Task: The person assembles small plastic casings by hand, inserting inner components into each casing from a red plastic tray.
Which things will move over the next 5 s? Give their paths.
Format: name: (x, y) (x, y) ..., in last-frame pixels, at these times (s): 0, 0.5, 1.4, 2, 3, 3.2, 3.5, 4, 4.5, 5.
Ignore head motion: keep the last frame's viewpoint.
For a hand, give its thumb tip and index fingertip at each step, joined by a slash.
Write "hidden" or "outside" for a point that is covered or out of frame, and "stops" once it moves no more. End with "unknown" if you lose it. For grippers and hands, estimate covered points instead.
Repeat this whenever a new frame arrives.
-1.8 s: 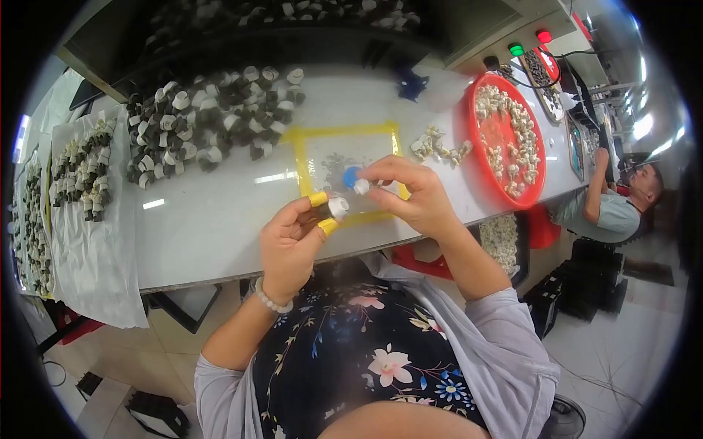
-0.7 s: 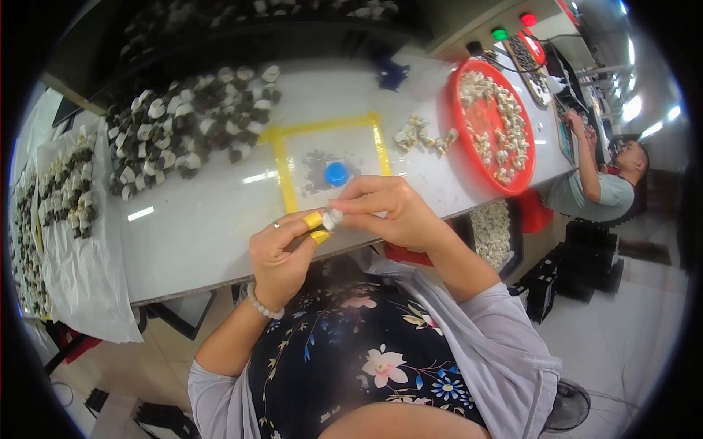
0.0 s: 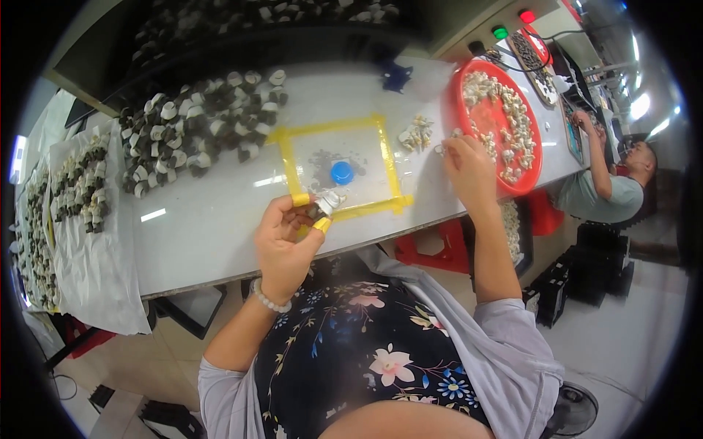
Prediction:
black and white plastic casing: (323, 205) (272, 190) (83, 242) hidden hidden hidden hidden hidden hidden hidden
small white inner component: (334, 196) (281, 178) hidden hidden hidden hidden hidden hidden hidden hidden
black and white plastic casing: hidden hidden hidden hidden (245, 207) (270, 219) (302, 214) (319, 205) (325, 213) (231, 217)
small white inner component: (442, 148) (401, 165) (376, 172) (369, 175) (345, 173) (341, 171) (340, 171) (341, 192) (335, 205) (244, 203)
left hand: (323, 225)/(309, 196) (259, 204)/(264, 180) (88, 242)/(74, 228) (212, 190)/(217, 171) (242, 222)/(240, 200) (263, 228)/(265, 206) (298, 226)/(297, 201) (312, 217)/(313, 194) (320, 220)/(322, 204) (230, 230)/(221, 210)
right hand: (451, 155)/(449, 145) (410, 168)/(408, 156) (397, 174)/(388, 165) (384, 183)/(380, 171) (360, 181)/(352, 168) (358, 180)/(348, 170) (356, 178)/(347, 168) (353, 202)/(342, 181) (347, 212)/(334, 194) (456, 134)/(454, 126)

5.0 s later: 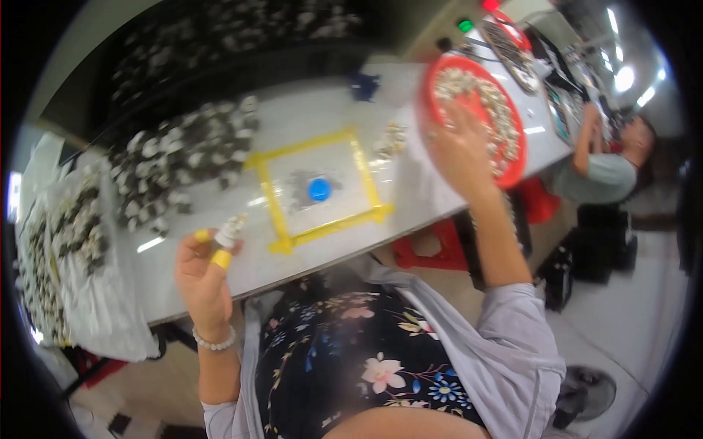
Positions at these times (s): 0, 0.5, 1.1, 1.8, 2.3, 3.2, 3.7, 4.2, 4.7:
black and white plastic casing: hidden hidden hidden (277, 227) (294, 234) (309, 217) stops
small white inner component: hidden (438, 145) (386, 177) (373, 198) (327, 189) (332, 202) (331, 184) (336, 185) (337, 182)
left hand: (224, 251)/(214, 233) (80, 274)/(71, 271) (194, 222)/(183, 203) (278, 239)/(273, 217) (278, 231)/(286, 223) (305, 228)/(303, 206) stops
right hand: (439, 138)/(437, 130) (448, 143)/(444, 134) (401, 180)/(392, 169) (385, 205)/(377, 194) (342, 194)/(330, 185) (343, 206)/(330, 191) (345, 192)/(334, 176) (348, 191)/(338, 178) (350, 187)/(339, 174)

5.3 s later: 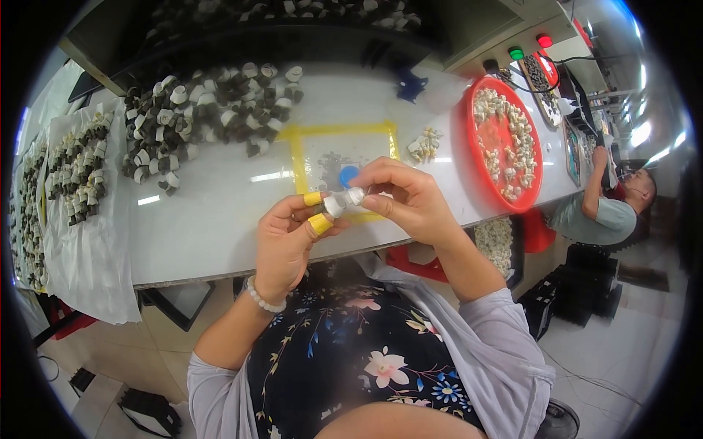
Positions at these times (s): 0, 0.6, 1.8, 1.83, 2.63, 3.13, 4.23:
black and white plastic casing: hidden hidden hidden hidden (208, 198) (320, 210) (335, 216)
small white inner component: hidden hidden hidden hidden (352, 176) (355, 175) (347, 210)
left hand: (324, 216)/(325, 195) (333, 221)/(336, 207) (67, 223)/(58, 216) (68, 224)/(59, 216) (208, 205)/(203, 185) (312, 220)/(313, 198) (327, 223)/(328, 205)
right hand: (366, 202)/(354, 184) (362, 218)/(350, 198) (429, 160)/(427, 142) (428, 161)/(427, 143) (362, 185)/(358, 170) (364, 186)/(359, 170) (357, 221)/(347, 200)

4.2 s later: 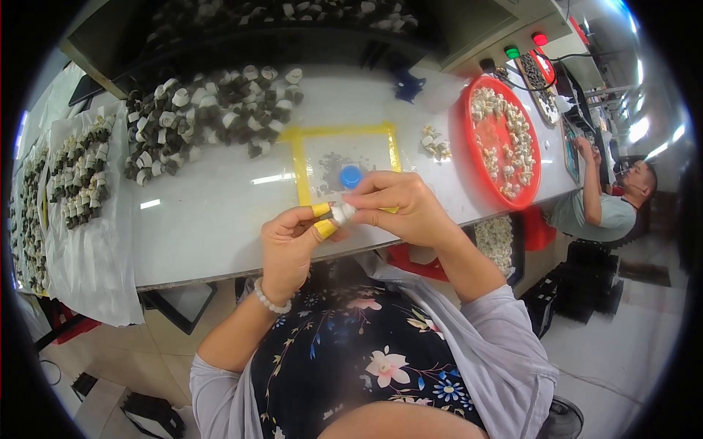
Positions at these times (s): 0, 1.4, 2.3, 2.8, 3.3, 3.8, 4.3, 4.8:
black and white plastic casing: hidden hidden hidden (271, 199) (327, 204) (332, 210) (268, 212) hidden
small white inner component: hidden (409, 157) (357, 175) (354, 176) (355, 187) (344, 205) (281, 201) hidden
small white inner component: hidden hidden (444, 152) (444, 152) (444, 152) (444, 152) (435, 154) (429, 156)
left hand: (328, 222)/(329, 205) (63, 228)/(54, 224) (202, 192)/(204, 172) (268, 211)/(264, 185) (318, 214)/(320, 193) (323, 216)/(324, 199) (261, 222)/(253, 201) (53, 236)/(46, 233)
right hand: (358, 219)/(347, 200) (417, 163)/(414, 149) (369, 183)/(364, 168) (365, 184)/(360, 173) (363, 196)/(354, 174) (355, 214)/(342, 194) (422, 160)/(423, 147) (435, 164)/(433, 149)

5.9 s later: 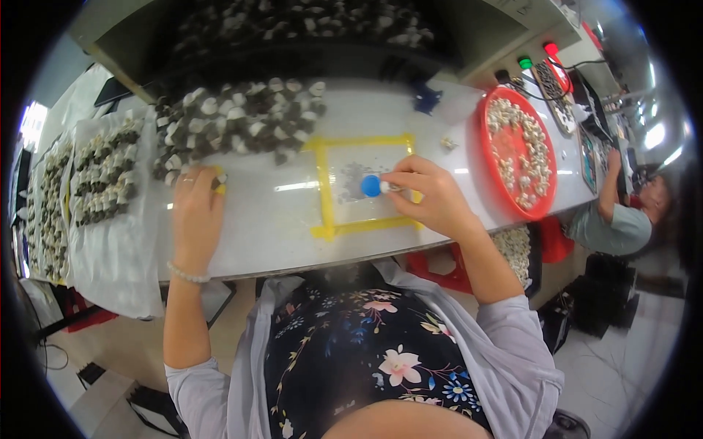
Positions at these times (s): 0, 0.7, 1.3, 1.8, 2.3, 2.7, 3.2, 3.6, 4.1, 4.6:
black and white plastic casing: (219, 181) (345, 212) (353, 213) (357, 219) (366, 218) (370, 220) (339, 213) hidden hidden hidden
small white inner component: (387, 187) (378, 186) (372, 205) (368, 214) (380, 213) (383, 216) (357, 208) hidden hidden hidden
small white inner component: (448, 144) (448, 144) (448, 144) (448, 144) (448, 144) (448, 144) (448, 144) (455, 146) (454, 167) (437, 168)
left hand: (217, 193)/(215, 172) (340, 227)/(334, 203) (346, 228)/(344, 208) (345, 233)/(350, 215) (359, 235)/(354, 210) (367, 237)/(362, 210) (336, 232)/(329, 208) (91, 228)/(79, 224) (78, 215)/(73, 205) (169, 196)/(156, 168)
right hand: (398, 193)/(390, 176) (389, 195)/(380, 180) (382, 216)/(369, 197) (377, 224)/(365, 205) (384, 225)/(372, 209) (387, 224)/(373, 209) (409, 194)/(402, 177) (461, 154)/(460, 142) (464, 172)/(458, 160) (447, 174)/(444, 160)

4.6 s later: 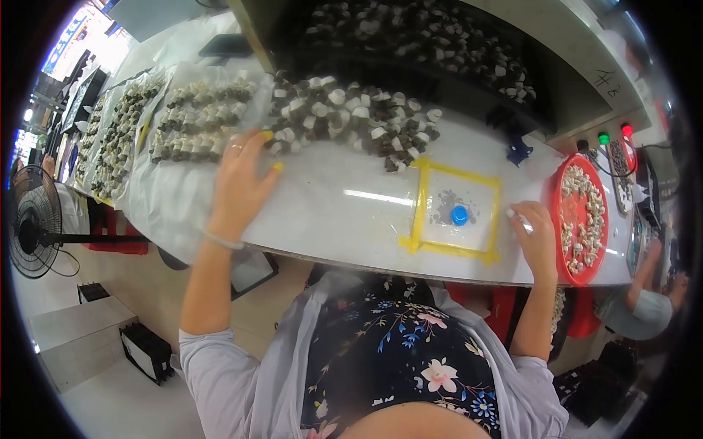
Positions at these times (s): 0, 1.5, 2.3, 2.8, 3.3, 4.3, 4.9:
black and white plastic casing: hidden (346, 206) (424, 235) (433, 241) (426, 244) (392, 230) hidden
small white inner component: (511, 213) (466, 215) (473, 221) (460, 235) (456, 242) (418, 223) hidden
left hand: (265, 164)/(261, 134) (353, 216)/(354, 201) (424, 241)/(428, 221) (426, 244)/(432, 231) (425, 246)/(428, 236) (386, 236)/(382, 213) (144, 143)/(139, 137)
right hand: (517, 221)/(517, 207) (467, 224)/(464, 215) (469, 234)/(466, 215) (458, 249)/(455, 229) (459, 250)/(458, 227) (570, 199)/(583, 193) (573, 208)/(574, 206)

